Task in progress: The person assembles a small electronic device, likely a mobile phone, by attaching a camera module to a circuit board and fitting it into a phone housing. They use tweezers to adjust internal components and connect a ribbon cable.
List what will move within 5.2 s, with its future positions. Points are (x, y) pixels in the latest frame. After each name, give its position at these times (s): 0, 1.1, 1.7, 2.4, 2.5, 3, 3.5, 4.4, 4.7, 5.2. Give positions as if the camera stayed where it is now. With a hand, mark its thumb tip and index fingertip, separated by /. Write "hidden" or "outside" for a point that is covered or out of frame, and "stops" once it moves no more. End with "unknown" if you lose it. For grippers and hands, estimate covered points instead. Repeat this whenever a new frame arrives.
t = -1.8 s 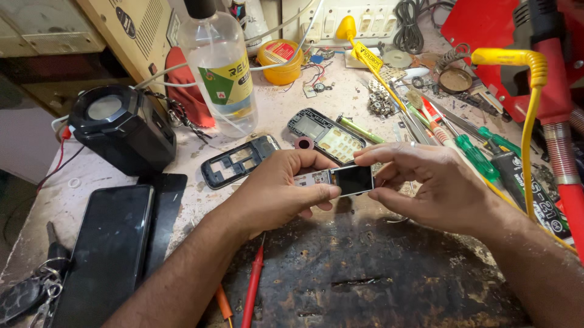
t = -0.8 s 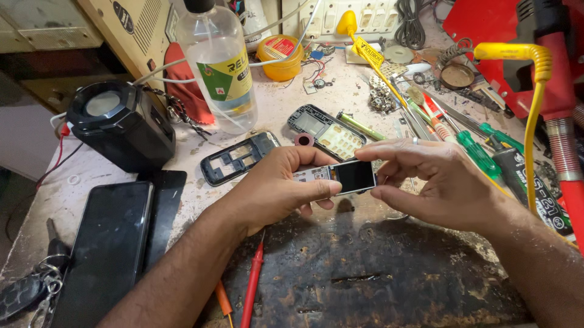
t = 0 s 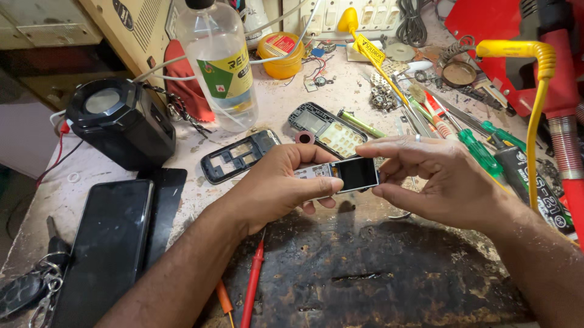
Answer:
phone circuit board with screen: (336, 177) (336, 174) (340, 161) (342, 165) (341, 166) (342, 165) (343, 162) (335, 147) (341, 154) (346, 160)
left hand: (339, 185)/(342, 176) (340, 185)/(341, 173) (345, 173)/(345, 158) (352, 184)/(348, 164) (353, 183)/(348, 167) (353, 182)/(349, 170) (356, 181)/(353, 163) (353, 163)/(340, 139) (363, 181)/(348, 136) (348, 186)/(339, 139)
right hand: (381, 192)/(362, 151) (385, 187)/(367, 137) (387, 165)/(380, 120) (383, 169)/(381, 126) (380, 170)/(380, 126) (380, 169)/(377, 130) (384, 168)/(379, 124) (377, 169)/(373, 125) (374, 178)/(371, 123) (405, 142)/(390, 117)

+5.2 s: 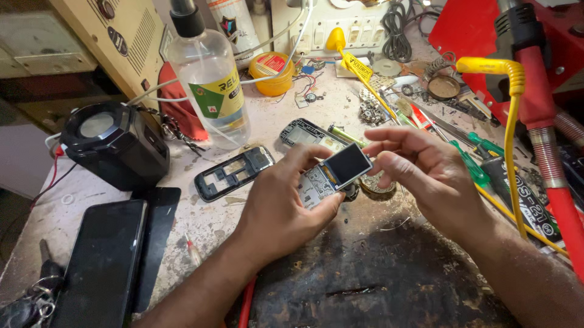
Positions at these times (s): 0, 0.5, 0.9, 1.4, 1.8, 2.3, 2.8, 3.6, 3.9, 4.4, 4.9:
phone circuit board with screen: (330, 178) (341, 184) (344, 194) (323, 196) (321, 180) (305, 155) (305, 159) (297, 162) (304, 168) (309, 170) (315, 184)
small black plastic module holder: (350, 192) (350, 192) (350, 192) (350, 192) (350, 192) (350, 192) (350, 192) (349, 181) (359, 134) (340, 133) (325, 147)
left hand: (333, 203)/(322, 158) (345, 207)/(332, 160) (349, 216)/(339, 178) (344, 210)/(336, 174) (336, 198)/(326, 167) (322, 172)/(303, 149) (295, 153)/(323, 158) (288, 149)/(307, 152) (297, 154)/(315, 158) (306, 160)/(322, 158) (314, 169)/(330, 164)
right hand: (384, 159)/(369, 135) (380, 140)/(359, 155) (364, 146)/(380, 117) (305, 137)/(317, 92) (318, 108)/(336, 62) (358, 124)/(353, 117) (340, 150)/(336, 139) (342, 199)/(368, 173) (348, 149)/(348, 143) (346, 145)/(341, 132) (341, 153)/(342, 139)

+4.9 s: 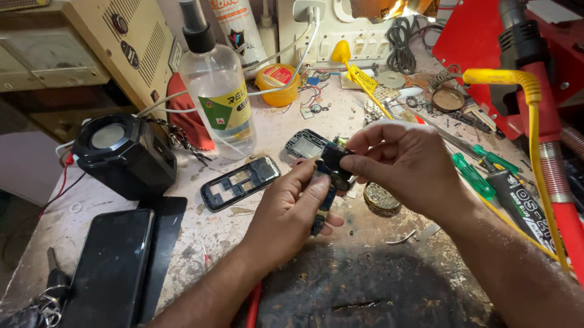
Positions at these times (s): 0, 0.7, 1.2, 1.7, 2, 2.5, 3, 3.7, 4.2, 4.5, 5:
phone circuit board with screen: (325, 196) (322, 205) (322, 210) (321, 213) (314, 202) (318, 206) (318, 205) (320, 205) (322, 207) (328, 207) (338, 188)
small black plastic module holder: (335, 159) (332, 171) (332, 175) (333, 180) (322, 167) (322, 169) (326, 169) (326, 171) (329, 172) (330, 169) (316, 160)
left hand: (324, 181)/(339, 176) (318, 171)/(335, 175) (318, 170)/(335, 177) (321, 173)/(323, 187) (306, 161)/(315, 178) (309, 165)/(323, 178) (313, 164)/(330, 175) (313, 170)/(326, 175) (314, 170)/(319, 169) (320, 173)/(327, 176) (311, 164)/(314, 170)
right hand: (350, 165)/(351, 152) (343, 178)/(341, 162) (341, 180)/(337, 162) (342, 190)/(336, 170) (333, 213)/(351, 196) (330, 177)/(340, 181) (334, 174)/(343, 180) (330, 174)/(337, 154) (331, 178)/(324, 162) (339, 172)/(335, 151) (318, 191)/(324, 160)

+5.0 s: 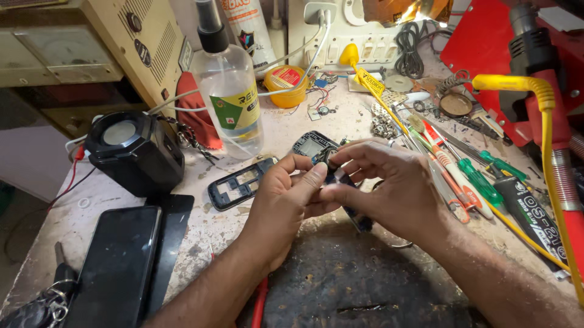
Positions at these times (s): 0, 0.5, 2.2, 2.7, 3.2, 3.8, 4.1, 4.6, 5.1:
phone circuit board with screen: (347, 190) (370, 181) hidden hidden hidden (463, 323) (418, 239) (368, 185) (364, 194)
black phone housing frame with cutouts: (243, 184) (243, 184) (243, 184) (243, 184) (243, 184) (262, 178) (293, 145) (306, 195) (301, 186)
phone front cover with keypad: (317, 148) (317, 148) (317, 148) (340, 170) (353, 178) (338, 158) stops
small black plastic module holder: (327, 160) (348, 150) hidden hidden hidden hidden hidden hidden hidden
left hand: (320, 164)/(323, 171) (299, 151)/(324, 163) (279, 161)/(281, 138) (352, 196)/(309, 131) (337, 191)/(324, 139) (280, 193)/(272, 155) (310, 166)/(297, 112) (320, 148)/(329, 137) (338, 171)/(339, 152)
right hand: (327, 192)/(333, 161) (362, 160)/(358, 150) unknown

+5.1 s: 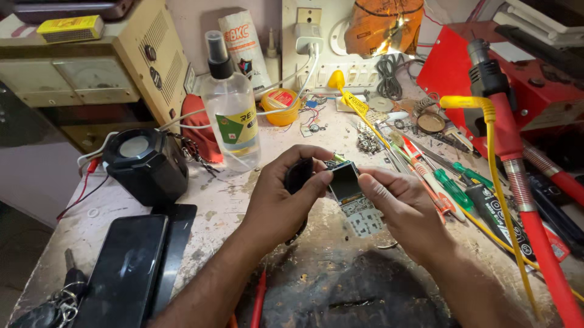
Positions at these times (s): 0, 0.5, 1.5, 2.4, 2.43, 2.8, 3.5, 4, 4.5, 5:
phone circuit board with screen: (353, 199) (356, 202) (349, 197) (363, 199) (363, 198) (366, 196) (370, 192) (366, 189) (362, 198) (367, 195)
black phone housing frame with cutouts: (297, 193) (305, 189) (302, 191) (303, 217) (303, 217) (302, 218) (315, 220) (313, 218) (308, 221) (313, 218)
left hand: (330, 178)/(331, 161) (332, 195)/(344, 170) (325, 201)/(335, 181) (330, 197)/(336, 150) (331, 197)/(336, 148) (332, 194)/(335, 145) (325, 175)/(335, 155) (323, 170)/(327, 151) (339, 186)/(329, 157) (330, 175)/(330, 152)
right hand: (364, 181)/(347, 176) (364, 187)/(349, 181) (360, 198)/(341, 172) (340, 215)/(358, 173) (339, 214)/(355, 173) (343, 211)/(370, 166) (346, 206)/(374, 159) (348, 205)/(371, 157) (339, 212)/(366, 163) (345, 207)/(372, 160)

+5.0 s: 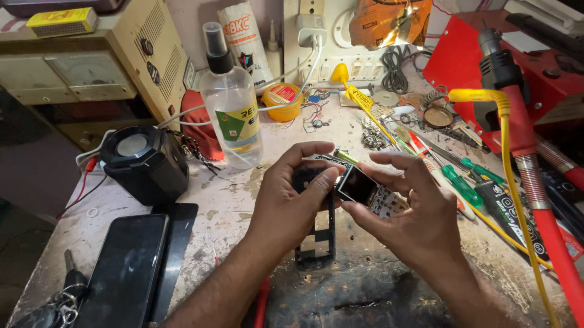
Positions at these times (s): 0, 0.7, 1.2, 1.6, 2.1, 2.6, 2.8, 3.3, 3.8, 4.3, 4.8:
phone circuit board with screen: (372, 194) (362, 189) (379, 205) (366, 200) (353, 202) (349, 199) (349, 198) (350, 201) (353, 204) (340, 210) (305, 169)
black phone housing frame with cutouts: (316, 219) (323, 226) (327, 217) (352, 210) (351, 218) (343, 214) (342, 214) (345, 213) (350, 215) (338, 214) (307, 176)
left hand: (334, 174)/(333, 150) (326, 169)/(328, 142) (313, 176)/(317, 144) (337, 212)/(328, 147) (347, 212)/(332, 150) (348, 208)/(333, 148) (342, 208)/(336, 153) (328, 217)/(340, 161) (337, 209)/(350, 163) (338, 197)/(331, 161) (292, 159)/(281, 122)
right hand: (348, 206)/(377, 158) (364, 200)/(379, 155) (380, 188)/(378, 151) (369, 194)/(374, 155) (353, 207)/(364, 160) (344, 213)/(351, 179) (345, 211)/(348, 178) (341, 213)/(351, 178) (341, 215)/(352, 177) (366, 186)/(359, 173) (365, 205)/(348, 167)

